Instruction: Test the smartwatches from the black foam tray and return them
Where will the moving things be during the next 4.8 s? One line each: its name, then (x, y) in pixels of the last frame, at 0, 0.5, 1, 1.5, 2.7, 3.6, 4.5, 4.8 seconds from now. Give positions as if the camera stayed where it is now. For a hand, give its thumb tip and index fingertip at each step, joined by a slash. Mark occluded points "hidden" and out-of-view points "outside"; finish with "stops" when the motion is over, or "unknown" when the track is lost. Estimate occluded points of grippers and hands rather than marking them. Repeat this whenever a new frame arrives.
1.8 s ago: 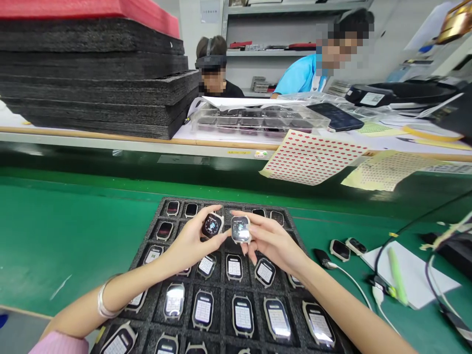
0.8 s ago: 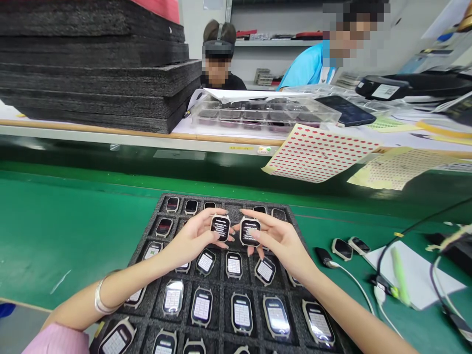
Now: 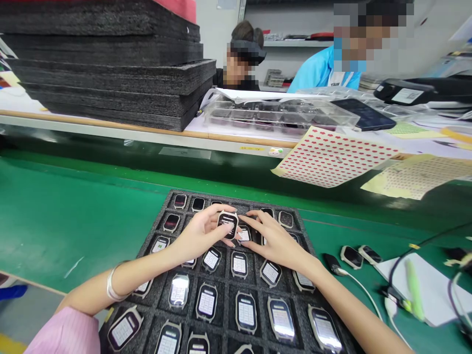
silver smartwatch: (227, 225) (228, 229) (176, 196) (188, 220) (201, 233) (197, 228) (195, 228) (200, 223)
silver smartwatch: hidden (193, 224) (192, 226) (207, 228) (224, 225) (223, 227) (222, 229) (223, 223)
left hand: (238, 223)/(237, 211) (234, 246)/(236, 218) (189, 201)/(178, 186) (197, 223)/(191, 204) (208, 238)/(213, 222) (203, 235)/(209, 219) (203, 233)/(206, 216) (203, 226)/(206, 206)
right hand: (246, 241)/(238, 217) (249, 235)/(240, 222) (196, 228)/(190, 224) (204, 224)/(204, 223) (229, 228)/(218, 210) (225, 229)/(215, 212) (224, 231)/(215, 212) (227, 224)/(218, 208)

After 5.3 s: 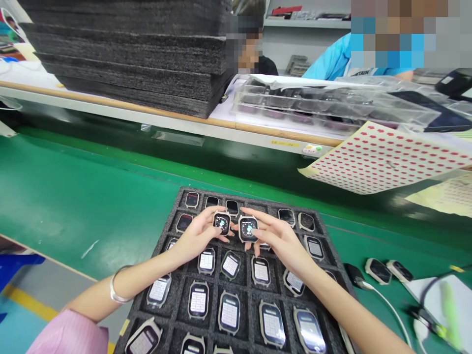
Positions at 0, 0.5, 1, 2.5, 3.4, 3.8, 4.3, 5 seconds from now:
silver smartwatch: (222, 223) (216, 214) (216, 217) (199, 224) stops
silver smartwatch: (249, 228) (246, 229) (237, 234) hidden (229, 234) stops
silver smartwatch: (184, 222) (184, 222) (184, 222) (188, 219) (186, 207) (196, 214) (196, 217) (196, 221)
silver smartwatch: (192, 200) (192, 200) (192, 200) (192, 200) (205, 189) (227, 209) (228, 215) (226, 216)
left hand: (223, 228)/(229, 209) (220, 223)/(220, 200) (224, 217)/(222, 203) (191, 218)/(190, 213) (199, 210)/(199, 194) (205, 221)/(205, 197) (204, 222)/(205, 200) (204, 226)/(209, 210)
right hand: (251, 228)/(241, 207) (245, 241)/(241, 206) (238, 246)/(230, 216) unknown

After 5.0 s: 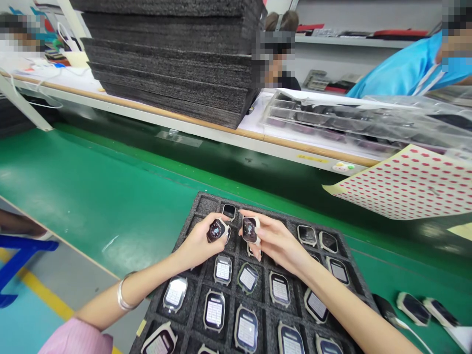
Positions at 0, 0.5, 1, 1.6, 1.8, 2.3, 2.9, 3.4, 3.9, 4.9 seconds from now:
silver smartwatch: (217, 230) (221, 228) (217, 221) (217, 224) (217, 227) (220, 224) (220, 226) (194, 203) (209, 223) (212, 224)
silver smartwatch: (250, 229) (251, 227) (246, 225) (248, 230) (247, 233) (250, 229) (251, 234) (206, 221) hidden hidden
silver smartwatch: (229, 211) (229, 211) (229, 211) (229, 211) (229, 211) (229, 211) (229, 211) (228, 210) (227, 209) (248, 236)
left hand: (224, 236)/(229, 220) (228, 240)/(232, 220) (226, 235)/(228, 214) (224, 235)/(227, 217) (225, 235)/(228, 218) (223, 229)/(226, 208) (224, 230)/(228, 212) (205, 207)/(198, 188) (215, 228)/(220, 208) (220, 228)/(221, 208)
right hand: (255, 229)/(241, 210) (252, 221)/(240, 208) (249, 221)/(239, 208) (249, 227)/(237, 210) (249, 230)/(236, 213) (253, 229)/(241, 210) (249, 233)/(240, 213) (205, 236)/(203, 214) (220, 211)/(222, 208) (254, 234)/(239, 219)

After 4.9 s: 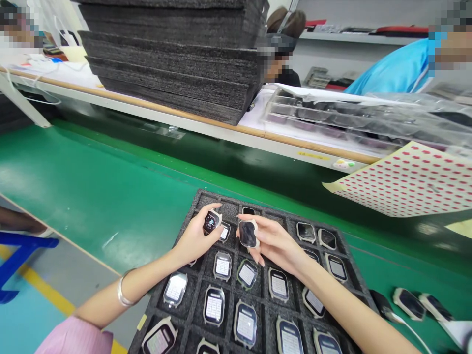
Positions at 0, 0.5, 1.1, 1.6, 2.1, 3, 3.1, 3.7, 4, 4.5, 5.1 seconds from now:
silver smartwatch: (212, 221) (212, 225) (211, 222) (212, 224) (212, 225) (221, 225) (221, 226) (212, 213) (212, 218) (212, 218) (215, 203)
silver smartwatch: (248, 233) (245, 233) (244, 233) (244, 233) (245, 234) (251, 232) (251, 232) (242, 220) (229, 207) (233, 217) (233, 217)
silver smartwatch: (306, 232) (306, 232) (306, 232) (306, 232) (306, 232) (306, 232) (306, 232) (306, 232) (306, 232) (312, 235) (316, 237)
left hand: (219, 225)/(220, 205) (219, 230)/(225, 212) (220, 228)/(222, 207) (219, 229)/(225, 211) (220, 229)/(224, 211) (224, 230)/(228, 213) (224, 231)/(228, 213) (218, 220)/(217, 200) (220, 216)/(220, 205) (220, 215)/(220, 206) (218, 212)/(219, 197)
right hand: (254, 231)/(239, 216) (247, 233)/(234, 217) (245, 234)/(233, 216) (244, 232)/(233, 216) (245, 235)/(233, 217) (252, 232)/(244, 211) (251, 231)/(244, 211) (239, 231)/(237, 206) (227, 215)/(225, 200) (262, 215)/(259, 203) (307, 229)/(305, 226)

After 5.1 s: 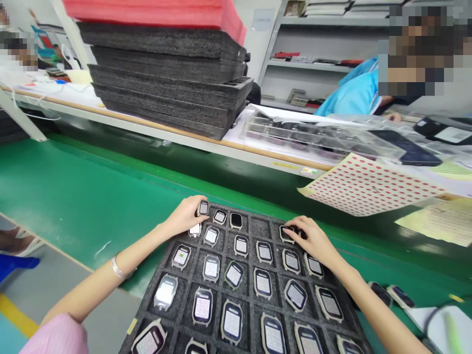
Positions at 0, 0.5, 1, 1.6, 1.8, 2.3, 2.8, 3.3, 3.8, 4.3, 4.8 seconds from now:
silver smartwatch: (204, 207) (206, 219) stops
silver smartwatch: (236, 220) (240, 238) (248, 242) (259, 233) (254, 234) (258, 240) (258, 245) (257, 246) (258, 246) (255, 244) (260, 231)
silver smartwatch: (289, 233) (304, 263) (326, 254) (352, 259) (338, 258) (317, 250) (322, 256) (323, 258) (316, 256) (323, 259) (308, 245)
left hand: (207, 216)/(208, 203) (249, 234)/(245, 241) (260, 243)/(248, 235) (273, 228)/(269, 223) (272, 240)/(269, 226) (270, 248)/(273, 227) (268, 254)/(275, 238) (269, 254)/(275, 237) (269, 255)/(275, 238) (267, 252)/(271, 234) (265, 233)/(268, 219)
right hand: (286, 229)/(285, 228) (284, 260)/(288, 255) (293, 242)/(290, 237) (329, 254)/(302, 222) (327, 254)/(298, 228) (311, 252)/(292, 226) (311, 256)/(293, 229) (311, 258)/(288, 229) (306, 257)/(285, 230) (312, 262)/(290, 233) (299, 244)/(286, 220)

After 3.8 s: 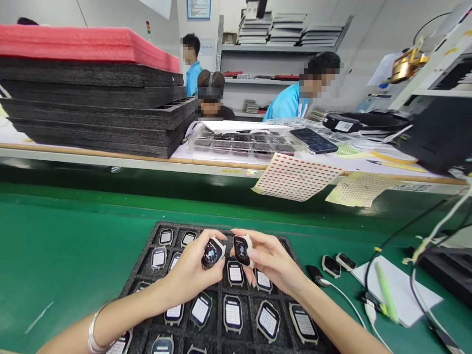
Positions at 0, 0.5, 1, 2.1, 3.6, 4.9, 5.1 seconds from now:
silver smartwatch: (213, 253) (211, 251) (213, 237) (215, 241) (205, 233) (206, 242) (206, 242)
silver smartwatch: (243, 250) (245, 252) (242, 241) (236, 237) (230, 244) hidden hidden
silver smartwatch: hidden hidden hidden hidden (242, 227) (244, 250) (246, 254)
left hand: (222, 259)/(226, 240) (220, 256)/(223, 237) (214, 239)/(218, 223) (220, 243)/(224, 229) (214, 237)/(211, 215) (218, 245)/(212, 222) (219, 247)/(211, 222)
right hand: (247, 251)/(232, 230) (250, 255)/(234, 232) (244, 240)/(235, 220) (232, 249)/(229, 226) (247, 228)/(239, 205) (253, 255)/(232, 231) (254, 259)/(231, 230)

